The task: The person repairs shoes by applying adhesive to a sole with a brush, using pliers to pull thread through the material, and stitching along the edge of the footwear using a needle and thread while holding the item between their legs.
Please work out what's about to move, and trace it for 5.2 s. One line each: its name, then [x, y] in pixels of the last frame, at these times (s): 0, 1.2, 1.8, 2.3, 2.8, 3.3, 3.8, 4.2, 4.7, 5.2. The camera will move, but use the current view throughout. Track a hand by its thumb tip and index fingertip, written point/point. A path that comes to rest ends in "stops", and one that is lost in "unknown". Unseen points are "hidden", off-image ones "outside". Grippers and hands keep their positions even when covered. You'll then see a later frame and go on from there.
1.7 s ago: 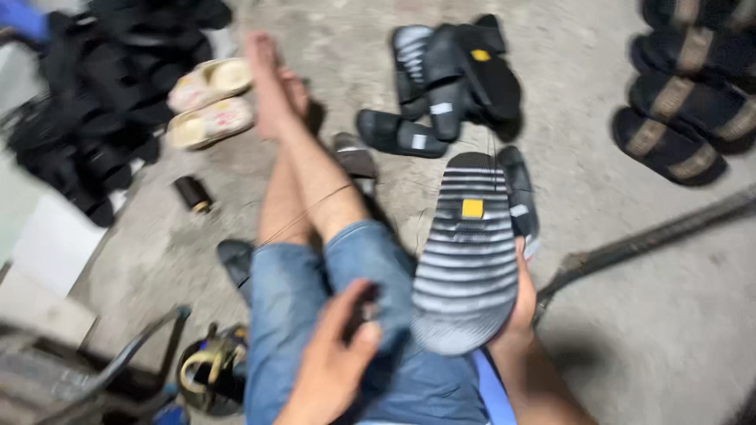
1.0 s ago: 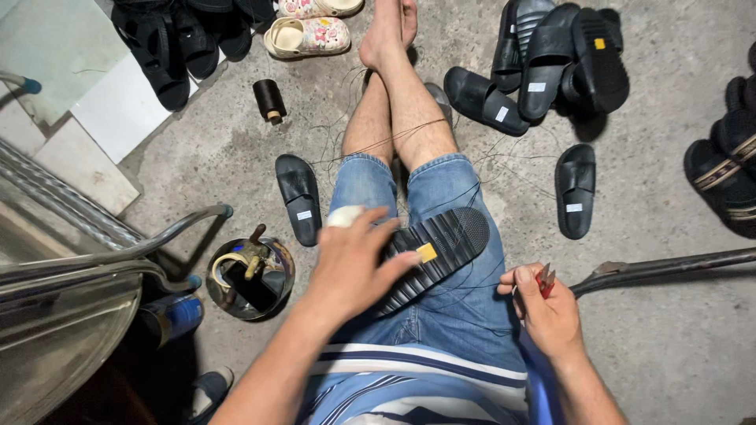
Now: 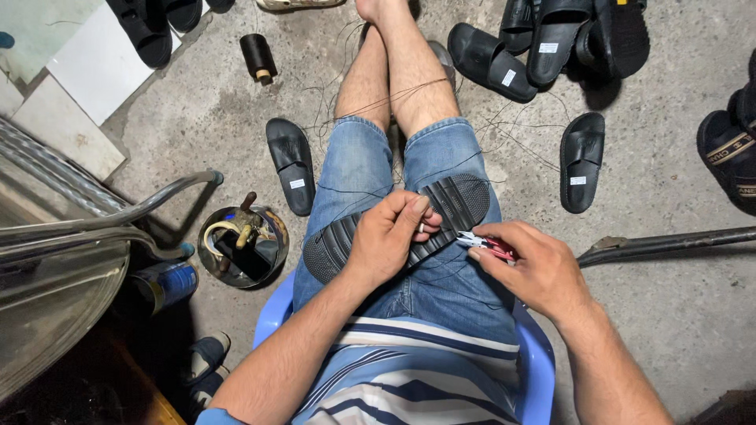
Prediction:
black slide sandal: [399, 229] [403, 229] [416, 232] [429, 223] [435, 225] [431, 233] [444, 213] [705, 18] [620, 81] [620, 81]
black slide sandal: [581, 162] [581, 162] [581, 162] [581, 162] [581, 162] [581, 162] [581, 162] [581, 162] [589, 147] [584, 143]
red thread snips: [487, 244] [476, 233] [429, 256] [343, 245] [335, 241] [450, 218] [596, 163] outside [608, 153] [626, 159]
left hand: [425, 201]/[432, 214] [404, 172]/[420, 191] [344, 236]/[324, 226] [299, 230]/[305, 230] [296, 234]/[305, 234] [261, 195]/[229, 159] [320, 189]/[330, 172] [489, 282]/[503, 265] [374, 90]/[369, 74] [398, 101]/[394, 73]
right hand: [474, 254]/[475, 230] [465, 240]/[465, 225] [422, 270]/[413, 244] [338, 259]/[336, 236] [323, 249]/[328, 234] [419, 226]/[430, 199] [556, 156]/[584, 176] outside [590, 149]/[592, 155] [616, 144]/[619, 140]

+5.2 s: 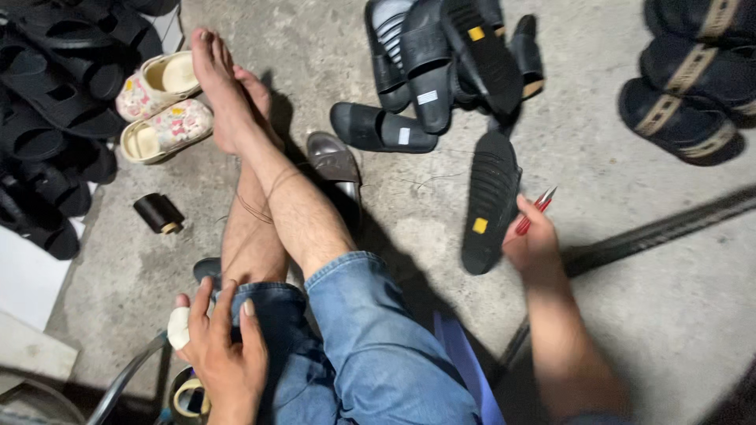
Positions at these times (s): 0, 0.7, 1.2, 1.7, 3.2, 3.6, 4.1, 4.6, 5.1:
black slide sandal: [490, 201] outside outside outside outside outside [342, 409] [350, 399] [360, 387]
red thread snips: [535, 211] outside outside outside outside outside outside outside outside
left hand: [245, 309]/[228, 286] outside outside/[331, 404] outside outside/[238, 390] outside outside outside outside
right hand: [519, 198]/[521, 193] outside outside outside outside outside outside outside outside

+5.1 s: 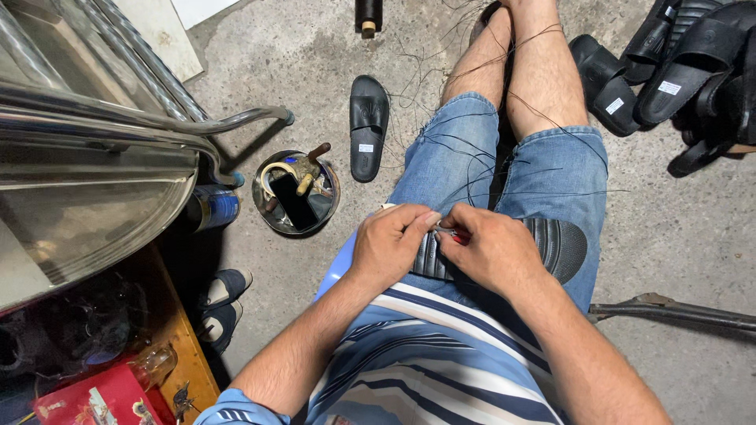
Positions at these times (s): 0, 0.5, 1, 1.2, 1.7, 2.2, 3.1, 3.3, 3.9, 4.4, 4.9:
black slide sandal: [496, 249] [481, 249] [524, 261] [691, 185] outside stops
red thread snips: [452, 234] [543, 229] [675, 295] outside [723, 202] [642, 281] [663, 317] [674, 328] [624, 300] [669, 216] [722, 118]
left hand: [431, 213]/[435, 217] [340, 70]/[353, 73] [367, 151]/[371, 159] [399, 133]/[402, 142] [519, 115]/[515, 70] [662, 26]/[620, 59] [516, 297]/[497, 285] [520, 244]/[497, 242] [369, 243]/[367, 223] [341, 231]/[340, 224] [327, 220]/[334, 229]
right hand: [440, 237]/[449, 228] [519, 248]/[536, 205] [612, 295]/[657, 310] outside [684, 200]/[701, 192] [619, 271]/[617, 268] [647, 311]/[645, 303] [656, 320]/[656, 315] [611, 309]/[618, 288] [637, 246]/[638, 232] [710, 133]/[712, 121]

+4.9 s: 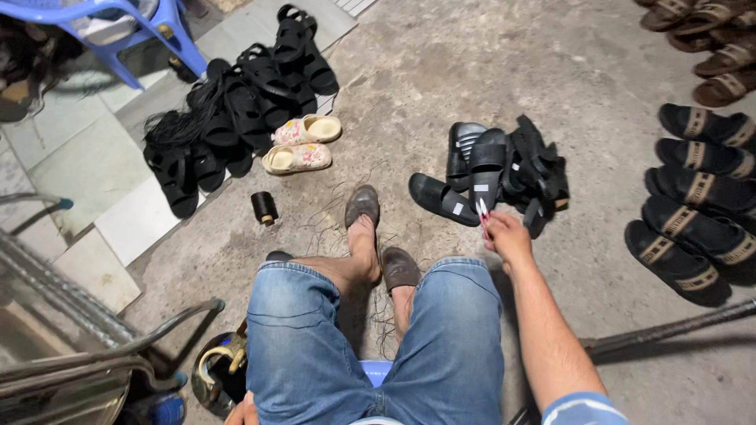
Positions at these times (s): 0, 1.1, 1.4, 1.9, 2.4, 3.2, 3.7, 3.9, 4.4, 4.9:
black slide sandal: [278, 256] [278, 256] [278, 256] [278, 256] [278, 256] [278, 256] [276, 285] [271, 280] [279, 245] [262, 217]
red thread snips: [483, 214] [318, 261] [326, 283] [325, 260] stops
wooden-handled stitching awl: [237, 363] [237, 363] [237, 363] [237, 363] [258, 330] [293, 272] [349, 276] [353, 265] [331, 200] [330, 225]
left hand: [247, 395]/[257, 401] [283, 356]/[288, 355] [297, 330]/[301, 332] [287, 304]/[289, 302] [236, 349]/[235, 354] [285, 260]/[288, 262] [294, 280]/[302, 291] [279, 279]/[289, 283] [280, 248]/[279, 246] [253, 223]/[255, 209]
right hand: [488, 222]/[487, 214] [309, 258]/[309, 257] [324, 284]/[323, 276] [336, 265]/[338, 260] [324, 276]/[326, 272] [280, 260]/[283, 267] [344, 258]/[342, 263] [347, 246]/[347, 251] [323, 198]/[330, 201] [315, 224]/[323, 214]

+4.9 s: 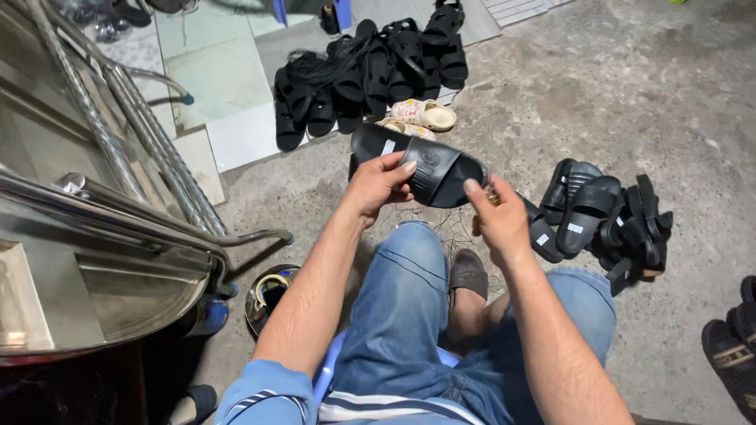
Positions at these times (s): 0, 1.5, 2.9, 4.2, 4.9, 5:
black slide sandal: [419, 165] [499, 332] [502, 319] [504, 322] [497, 319] [495, 318]
wooden-handled stitching awl: [489, 194] [534, 327] [544, 343] [549, 340] [547, 339] [541, 341]
left hand: [416, 167]/[415, 156] [478, 354]/[486, 330] [528, 348]/[526, 340] [512, 324]/[533, 314] [490, 340]/[501, 296] [484, 344]/[494, 297]
right hand: [471, 189]/[476, 183] [548, 346]/[525, 320] [558, 358]/[537, 337] [576, 369]/[540, 335] [537, 338]/[531, 345] [526, 335]/[519, 341]

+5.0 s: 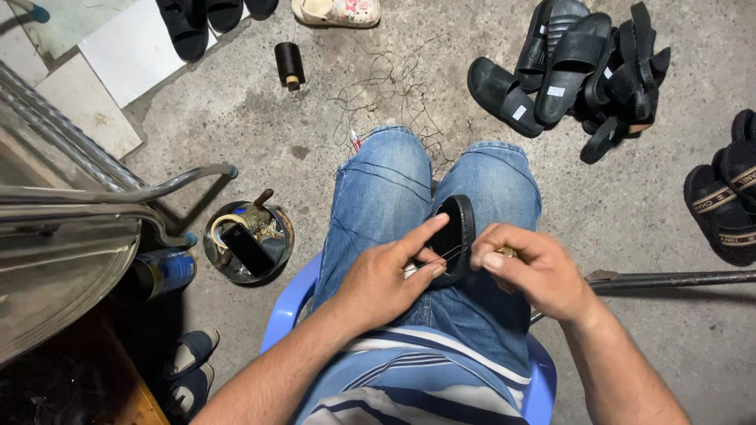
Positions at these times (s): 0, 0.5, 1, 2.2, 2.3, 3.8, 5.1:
wooden-handled stitching awl: [506, 253] [690, 218] [509, 248] [485, 241] [484, 240] [487, 239] [536, 243]
left hand: [438, 272]/[445, 217] [429, 240]/[434, 223] [427, 283]/[441, 291] [348, 232]/[362, 209] [454, 261]/[452, 232] [458, 256]/[458, 251] [446, 256]/[463, 217]
right hand: [484, 257]/[477, 263] [755, 162]/outside [478, 242]/[475, 240] [510, 261]/[477, 243] [510, 258]/[473, 241] [499, 260]/[481, 237] [502, 256]/[495, 225]

